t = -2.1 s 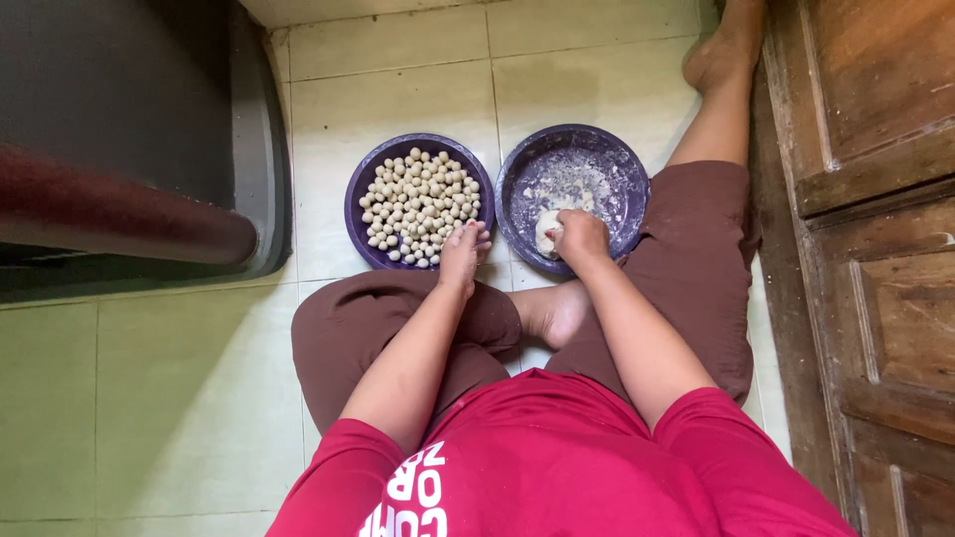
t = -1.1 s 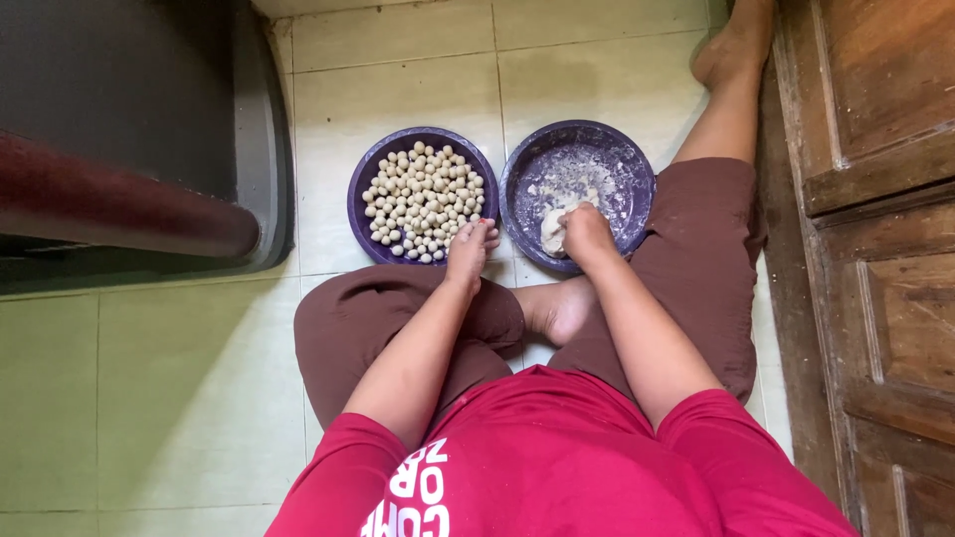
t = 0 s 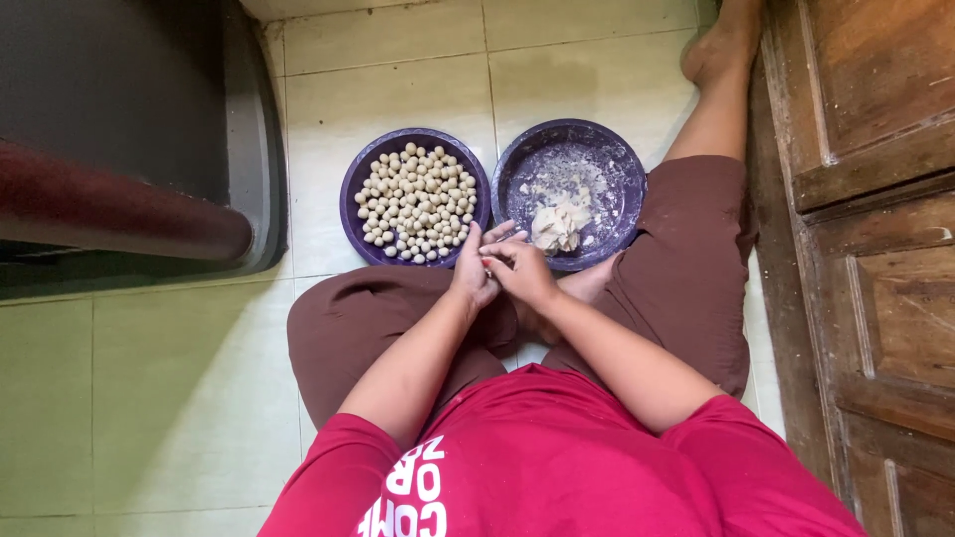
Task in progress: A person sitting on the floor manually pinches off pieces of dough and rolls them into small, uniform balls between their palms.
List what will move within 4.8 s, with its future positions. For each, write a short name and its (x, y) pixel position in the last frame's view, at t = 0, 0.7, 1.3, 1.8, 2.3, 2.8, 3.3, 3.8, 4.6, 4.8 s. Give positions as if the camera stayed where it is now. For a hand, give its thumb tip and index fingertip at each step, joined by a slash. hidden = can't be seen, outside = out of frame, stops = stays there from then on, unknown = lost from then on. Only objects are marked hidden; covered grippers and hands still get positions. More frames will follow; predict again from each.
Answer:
left hand: (471, 221)/(510, 221) (465, 221)/(497, 222) (469, 218)/(499, 222) (458, 226)/(501, 221) (473, 231)/(519, 227) (489, 229)/(520, 212) (500, 244)/(521, 227) (484, 223)/(512, 204) (489, 223)/(511, 205) (488, 231)/(513, 211)
right hand: (485, 263)/(482, 254) (559, 247)/(553, 230) (566, 247)/(564, 245) (497, 272)/(487, 259) (506, 254)/(496, 237) (511, 250)/(500, 231) (519, 244)/(507, 223) (516, 256)/(503, 231) (518, 259)/(504, 228) (528, 246)/(513, 214)

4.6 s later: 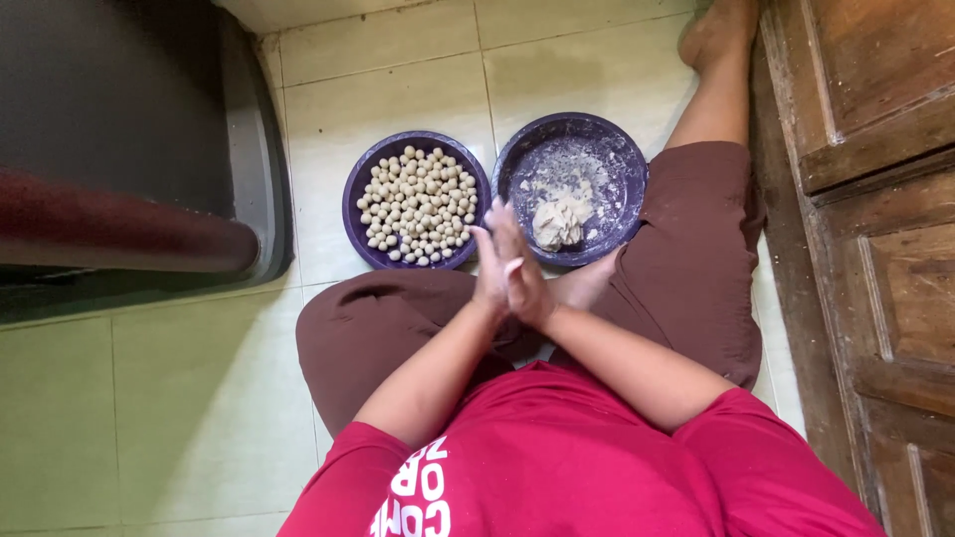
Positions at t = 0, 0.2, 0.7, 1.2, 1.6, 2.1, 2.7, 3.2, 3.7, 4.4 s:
left hand: (474, 218)/(497, 199) (473, 226)/(499, 205) (476, 220)/(501, 196) (465, 226)/(487, 207) (466, 224)/(487, 202) (484, 238)/(502, 217) (463, 230)/(484, 212) (480, 241)/(503, 229) (483, 229)/(493, 213) (413, 230)/(418, 224)
right hand: (503, 253)/(489, 222) (513, 239)/(497, 208) (509, 249)/(493, 213) (510, 254)/(492, 215) (511, 251)/(492, 209) (522, 239)/(502, 195) (514, 250)/(493, 203) (524, 243)/(499, 199) (495, 271)/(475, 220) (565, 238)/(568, 213)

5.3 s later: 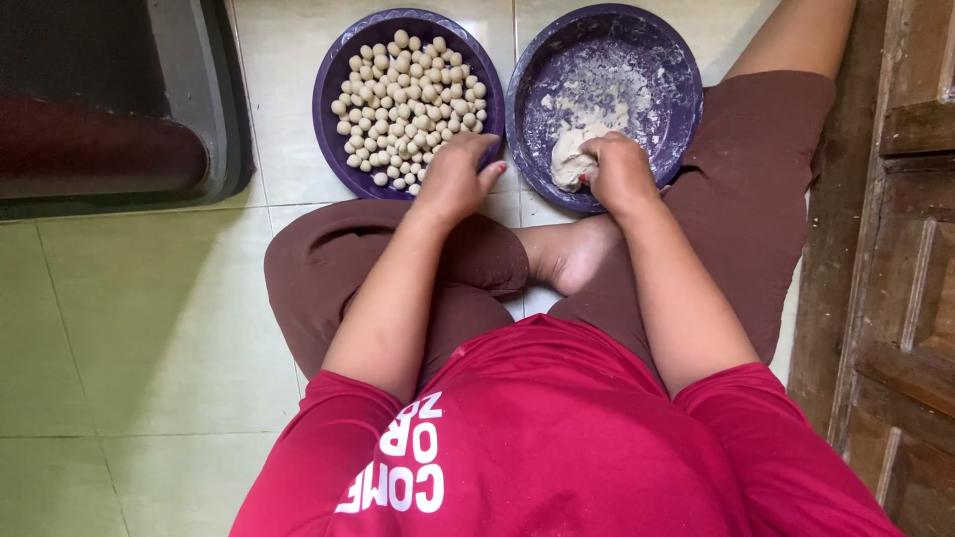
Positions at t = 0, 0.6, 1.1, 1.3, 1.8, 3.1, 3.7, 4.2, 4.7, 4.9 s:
small dough piece: hidden hidden hidden (603, 136) (507, 192) hidden hidden hidden hidden hidden
left hand: (501, 168)/(495, 139) (530, 187)/(528, 160) (548, 205)/(549, 178) (543, 198)/(538, 177) (474, 135)/(533, 131) (466, 141)/(505, 115) (497, 165)/(523, 135) (489, 146)/(501, 104) (502, 162)/(521, 118) (487, 154)/(506, 111)
right hand: (586, 176)/(582, 152) (593, 178)/(597, 164) (595, 160)/(602, 148) (601, 142)/(609, 135) (504, 197)/(510, 190) (524, 220)/(490, 146) (577, 167)/(542, 100) (568, 177)/(534, 116) (583, 155)/(549, 104) (578, 166)/(545, 116)

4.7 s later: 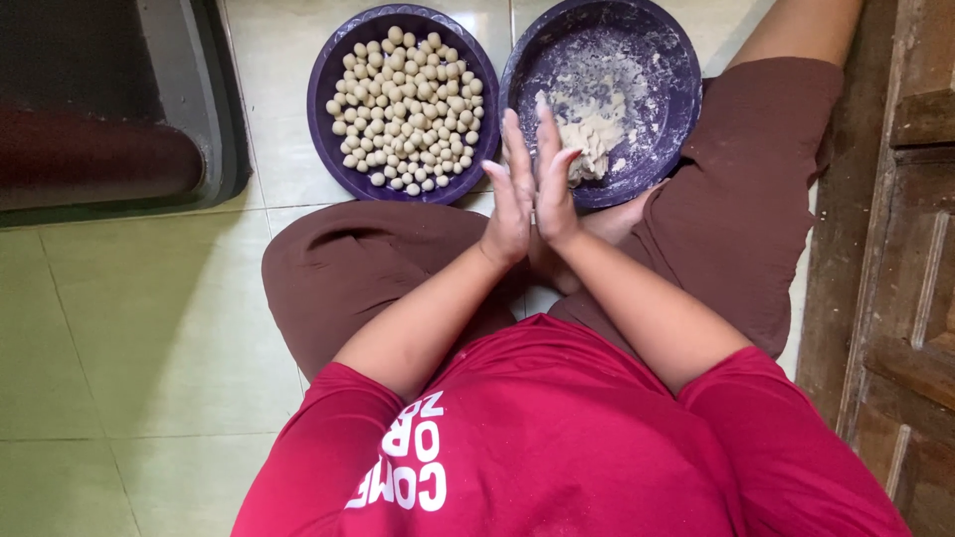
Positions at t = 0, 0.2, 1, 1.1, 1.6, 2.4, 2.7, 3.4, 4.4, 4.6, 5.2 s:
large lump of pale dough: (589, 149) (589, 149) (589, 149) (589, 149) (589, 149) (589, 149) (589, 149) (589, 149) (573, 141) (568, 143) (564, 141)
left hand: (496, 158)/(515, 110) (480, 149)/(499, 103) (474, 151)/(490, 99) (495, 163)/(507, 110) (487, 141)/(506, 98) (473, 145)/(491, 106) (481, 144)/(499, 113) (485, 151)/(524, 149) (380, 96)/(406, 81) (405, 93)/(417, 82) (468, 105)/(474, 106)
right hand: (579, 148)/(544, 94) (574, 160)/(540, 108) (555, 182)/(522, 133) (555, 182)/(522, 133) (571, 165)/(537, 113) (554, 202)/(516, 137) (544, 209)/(504, 142) (550, 191)/(507, 112) (587, 143)/(591, 109) (570, 163)/(575, 122) (564, 149)/(570, 136)

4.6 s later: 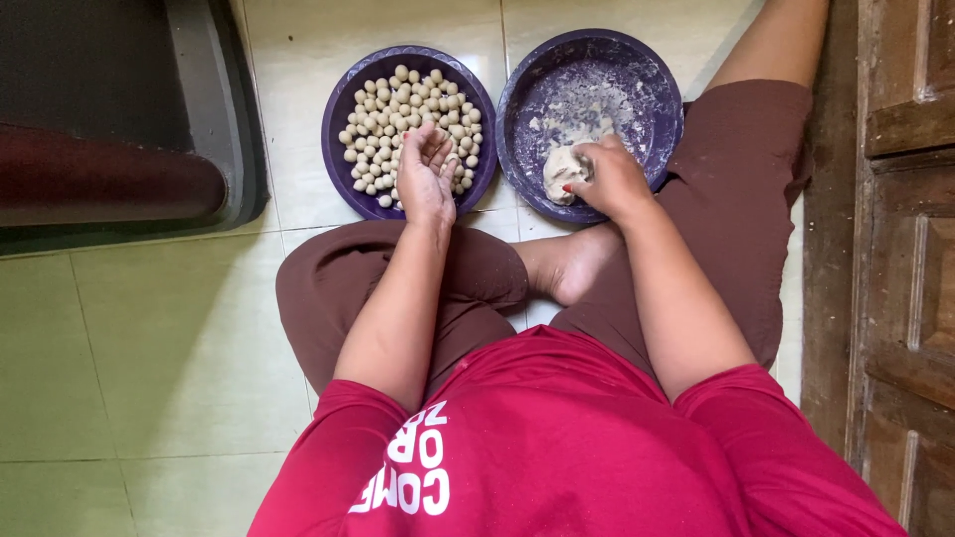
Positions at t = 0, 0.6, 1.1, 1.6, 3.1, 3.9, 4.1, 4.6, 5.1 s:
small dough piece: hidden hidden hidden hidden (569, 160) (499, 196) hidden hidden hidden
left hand: (418, 130)/(429, 122) (475, 140)/(480, 141) (533, 175)/(534, 173) (536, 177)/(538, 179) (532, 164)/(540, 169) (469, 149)/(507, 144) (514, 185)/(523, 158) (465, 187)/(524, 167) (456, 173)/(495, 147)
right hand: (571, 191)/(574, 154) (566, 180)/(571, 168) (578, 177)/(574, 165) (585, 183)/(585, 174) (565, 178)/(569, 171) (527, 179)/(520, 179) (528, 202)/(503, 164) (508, 256)/(472, 192) (519, 215)/(515, 152)

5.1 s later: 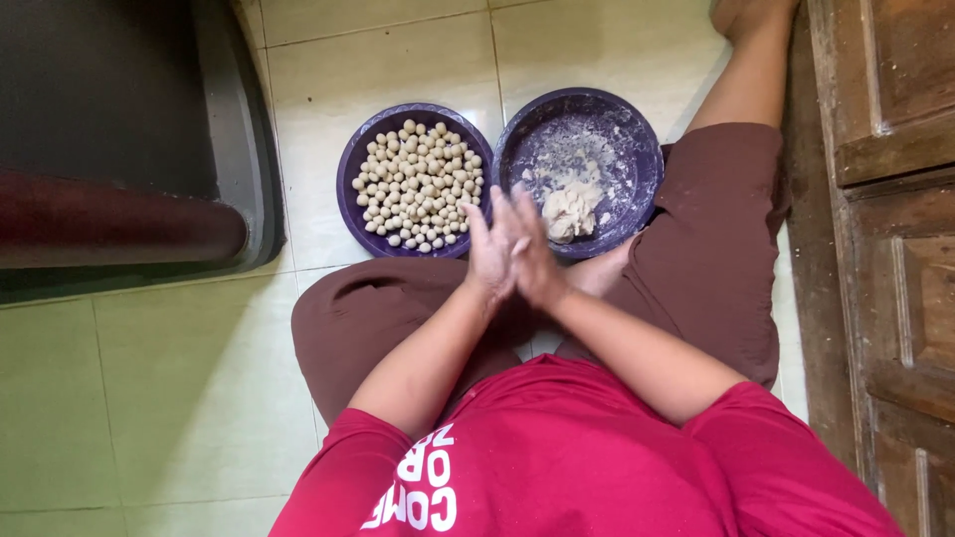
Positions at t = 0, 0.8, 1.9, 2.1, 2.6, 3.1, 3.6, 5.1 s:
left hand: (461, 206)/(496, 182) (471, 214)/(494, 186) (489, 216)/(503, 183) (495, 210)/(510, 177) (474, 213)/(488, 181) (480, 216)/(496, 183) (478, 207)/(489, 176) (496, 217)/(516, 190)
right hand: (520, 241)/(515, 184) (541, 241)/(517, 188) (537, 248)/(515, 197) (538, 246)/(517, 197) (542, 244)/(519, 188) (542, 248)/(517, 192) (567, 209)/(544, 163) (513, 252)/(499, 199)

